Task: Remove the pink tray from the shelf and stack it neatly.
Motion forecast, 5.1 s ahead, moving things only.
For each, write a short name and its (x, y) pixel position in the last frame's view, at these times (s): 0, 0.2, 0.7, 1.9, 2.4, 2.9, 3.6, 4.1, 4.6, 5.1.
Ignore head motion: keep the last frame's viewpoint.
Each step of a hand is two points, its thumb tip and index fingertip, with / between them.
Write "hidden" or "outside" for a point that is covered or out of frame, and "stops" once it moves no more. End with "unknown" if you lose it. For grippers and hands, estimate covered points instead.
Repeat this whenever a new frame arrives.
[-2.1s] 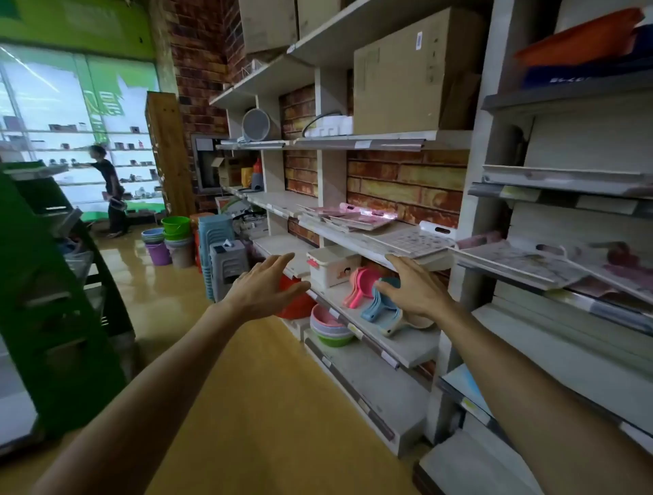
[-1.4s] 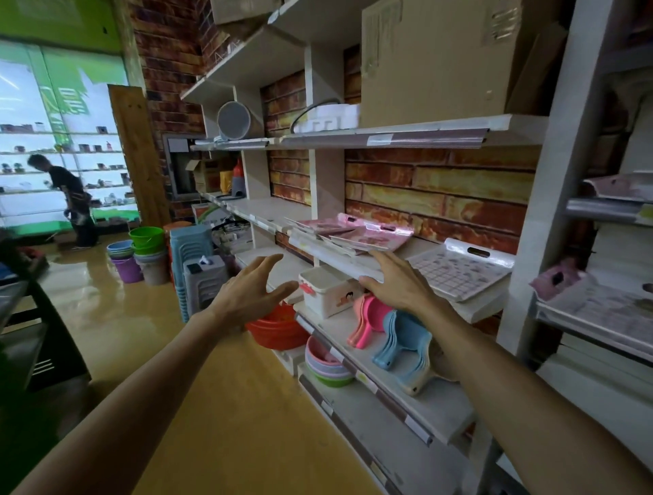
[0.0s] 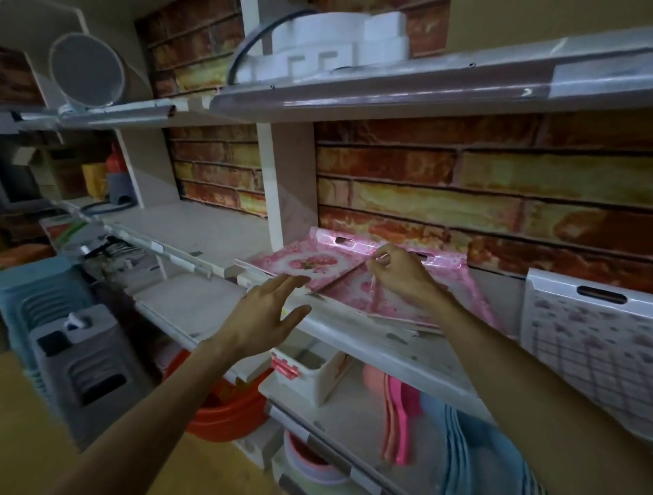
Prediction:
small pink floral tray: (309, 263) (309, 263) (308, 267) (301, 254) (298, 254) (295, 254) stops
small pink floral tray: (423, 294) (423, 294) (423, 294) (423, 294) (423, 294) (423, 294) (423, 294) (417, 293) (412, 282) (360, 228)
left hand: (311, 307)/(308, 279) (304, 284)/(304, 260) (298, 291)/(305, 278) (284, 257)/(294, 259) (286, 270)/(299, 272) (285, 280)/(297, 281) (319, 256)/(322, 259) (379, 265)/(381, 269) (365, 246)/(376, 252) (323, 192)/(334, 199)
right hand: (371, 262)/(373, 259) (358, 248)/(362, 246) (350, 257)/(355, 266) (340, 247)/(347, 249) (338, 252)/(339, 255) (336, 257)/(334, 261) (350, 226)/(350, 228) (396, 232)/(397, 237) (421, 233)/(417, 236) (397, 225)/(407, 226)

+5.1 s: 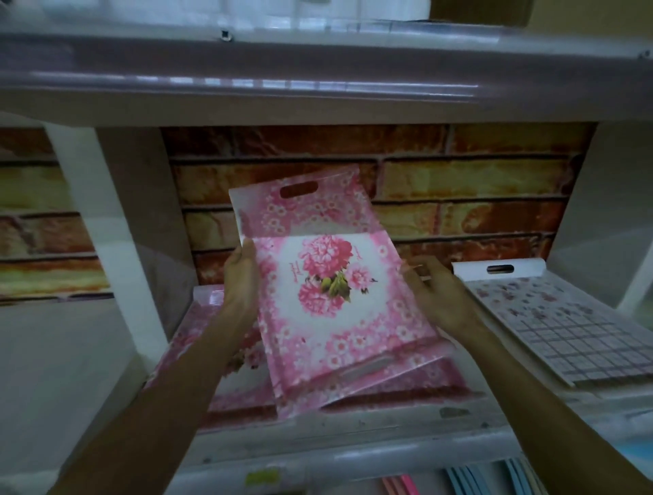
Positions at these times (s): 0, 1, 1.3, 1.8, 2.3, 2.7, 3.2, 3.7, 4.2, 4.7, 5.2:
small pink floral tray: (329, 280) (226, 321) (219, 338) (225, 349) (226, 355) stops
small pink floral tray: (408, 380) (408, 380) (408, 380) (408, 380) (408, 380) (408, 380) (366, 341) (371, 332) (364, 296) (296, 302) (235, 317)
left hand: (250, 240)/(269, 247) (160, 339)/(154, 337) (154, 352)/(148, 350) (157, 362)/(151, 362) (158, 353)/(152, 342) (246, 323)/(252, 321) (316, 313)/(323, 312) (321, 310)/(326, 308) (307, 279)/(316, 285) (254, 301)/(254, 298) (170, 339)/(169, 334)
right hand: (404, 267)/(406, 263) (292, 314)/(299, 312) (281, 330)/(294, 315) (282, 341)/(294, 331) (304, 329)/(315, 336) (402, 327)/(409, 335) (432, 348)/(447, 352) (435, 328)/(443, 333) (442, 313)/(456, 322) (370, 316)/(380, 327) (300, 325)/(312, 336)

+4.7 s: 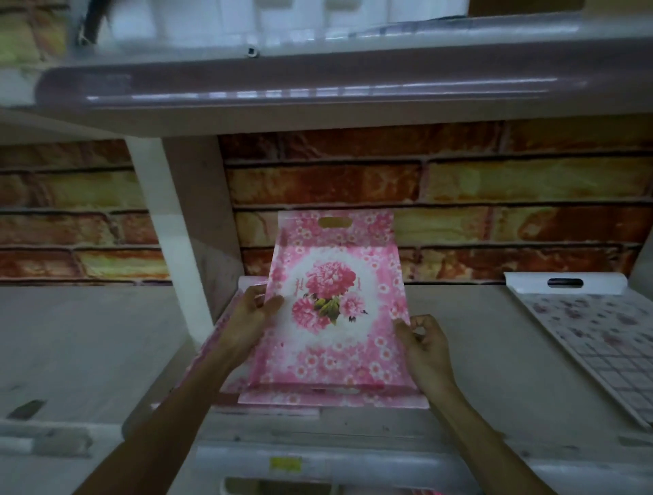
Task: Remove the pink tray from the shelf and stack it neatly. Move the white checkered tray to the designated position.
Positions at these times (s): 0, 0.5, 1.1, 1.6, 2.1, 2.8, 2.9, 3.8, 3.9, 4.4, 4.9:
small pink floral tray: (328, 301) (273, 311) (265, 333) (265, 339) (268, 329) stops
white checkered tray: (604, 335) (604, 335) (604, 335) (604, 335) (604, 335) (604, 335) (604, 335) (643, 346) (635, 339) (565, 315) (489, 348)
left hand: (285, 296)/(286, 293) (211, 325)/(211, 320) (199, 336)/(205, 332) (202, 340)/(200, 331) (268, 297)/(278, 295) (497, 316)/(507, 318) (526, 317)/(531, 320) (561, 306)/(557, 309) (551, 296)/(552, 300) (470, 276)/(471, 274) (414, 315)/(402, 317)
right hand: (399, 321)/(408, 333) (328, 323)/(339, 336) (312, 343)/(322, 352) (312, 342)/(320, 353) (369, 351)/(383, 369) outside outside outside outside (645, 311)/(648, 327) (562, 340)/(580, 361)

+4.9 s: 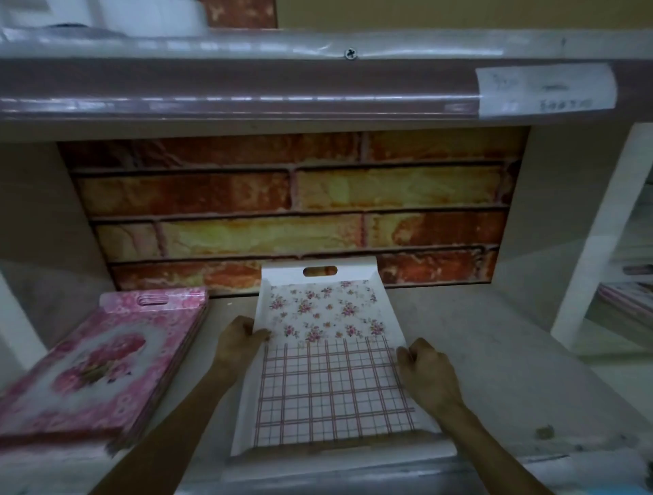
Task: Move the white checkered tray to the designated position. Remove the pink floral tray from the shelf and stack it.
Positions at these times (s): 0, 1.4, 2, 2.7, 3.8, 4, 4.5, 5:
white checkered tray: (329, 359) (343, 374) (343, 374) hidden hidden hidden hidden hidden
left hand: (269, 329)/(259, 332) (384, 308)/(396, 315) outside outside outside outside outside outside
right hand: (401, 346)/(411, 366) (530, 350)/(534, 366) outside outside unknown

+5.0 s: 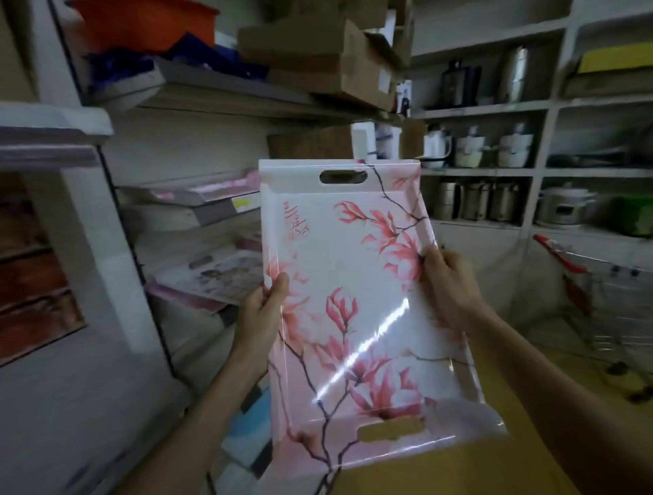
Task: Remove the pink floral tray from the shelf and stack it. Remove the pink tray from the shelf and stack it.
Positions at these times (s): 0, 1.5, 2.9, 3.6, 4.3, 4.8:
white tray with pink magnolia branches: (357, 311) outside outside stops
large pink peony tray: (199, 190) (199, 190) (199, 190) (199, 190) (221, 188) (227, 176)
right hand: (429, 245)/(424, 275) outside outside (94, 369)/(81, 371) (262, 268)/(256, 267) (265, 223)/(261, 227)

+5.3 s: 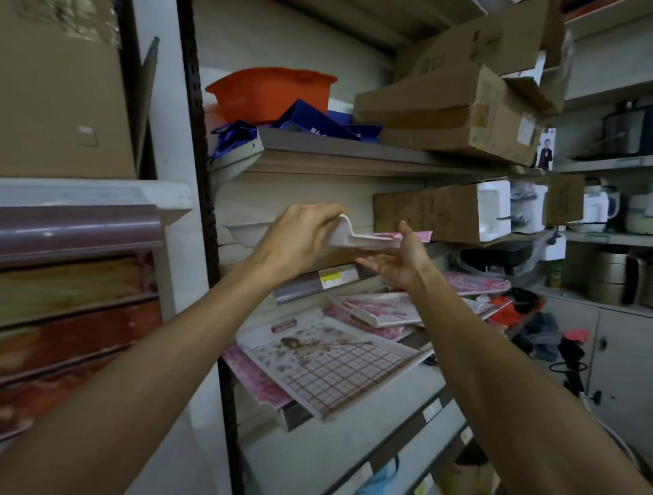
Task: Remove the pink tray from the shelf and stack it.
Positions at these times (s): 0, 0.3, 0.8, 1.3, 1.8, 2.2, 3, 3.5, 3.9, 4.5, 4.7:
large pink peony tray: (332, 235) (333, 248) (376, 290) (359, 365) (267, 448) outside outside outside outside outside outside
left hand: (332, 221)/(344, 223) (338, 249)/(357, 240) (338, 329)/(369, 328) (252, 343)/(250, 335) (152, 433)/(179, 442) outside outside outside outside outside outside
right hand: (396, 222)/(372, 242) (386, 248)/(373, 244) (450, 289)/(432, 291) (453, 356)/(431, 359) (379, 422)/(363, 427) (254, 472)/(243, 471) outside outside outside outside outside

